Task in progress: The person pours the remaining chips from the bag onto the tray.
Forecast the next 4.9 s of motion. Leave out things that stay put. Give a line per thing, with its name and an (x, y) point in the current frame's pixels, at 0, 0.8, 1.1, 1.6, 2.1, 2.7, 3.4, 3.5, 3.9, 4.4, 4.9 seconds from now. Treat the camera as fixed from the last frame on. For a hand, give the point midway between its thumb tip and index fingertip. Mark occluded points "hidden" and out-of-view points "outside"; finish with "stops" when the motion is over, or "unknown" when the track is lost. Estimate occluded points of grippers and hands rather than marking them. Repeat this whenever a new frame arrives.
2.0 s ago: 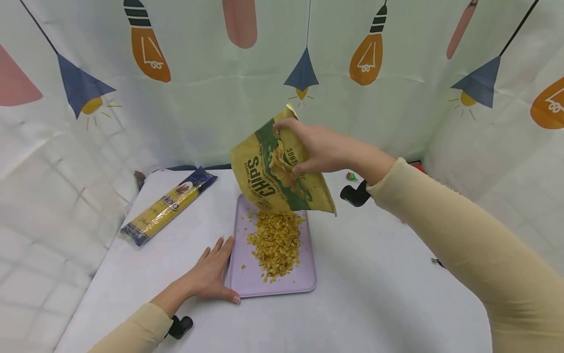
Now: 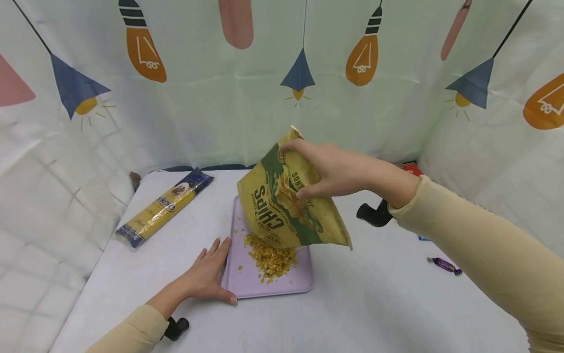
yellow and green chips bag: (287, 197) (288, 183) (288, 171) (290, 183) (286, 198) (291, 186) (297, 186) (300, 186) (308, 189) (293, 194) (287, 206)
right hand: (280, 177) (284, 162) (285, 150) (280, 157) (269, 164) (278, 147) (287, 147) (293, 146) (313, 153) (286, 160) (270, 180)

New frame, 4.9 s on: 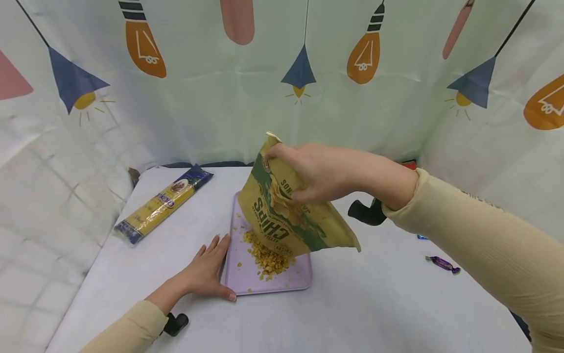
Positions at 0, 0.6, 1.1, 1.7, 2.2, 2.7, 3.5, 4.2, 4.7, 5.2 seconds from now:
yellow and green chips bag: (287, 204) (295, 203) (297, 196) (317, 198) (314, 221) (339, 217) (358, 228) (350, 229) stops
right hand: (271, 178) (280, 172) (287, 165) (345, 165) (352, 205) (379, 218) (389, 246) (372, 252) (380, 257) (377, 241)

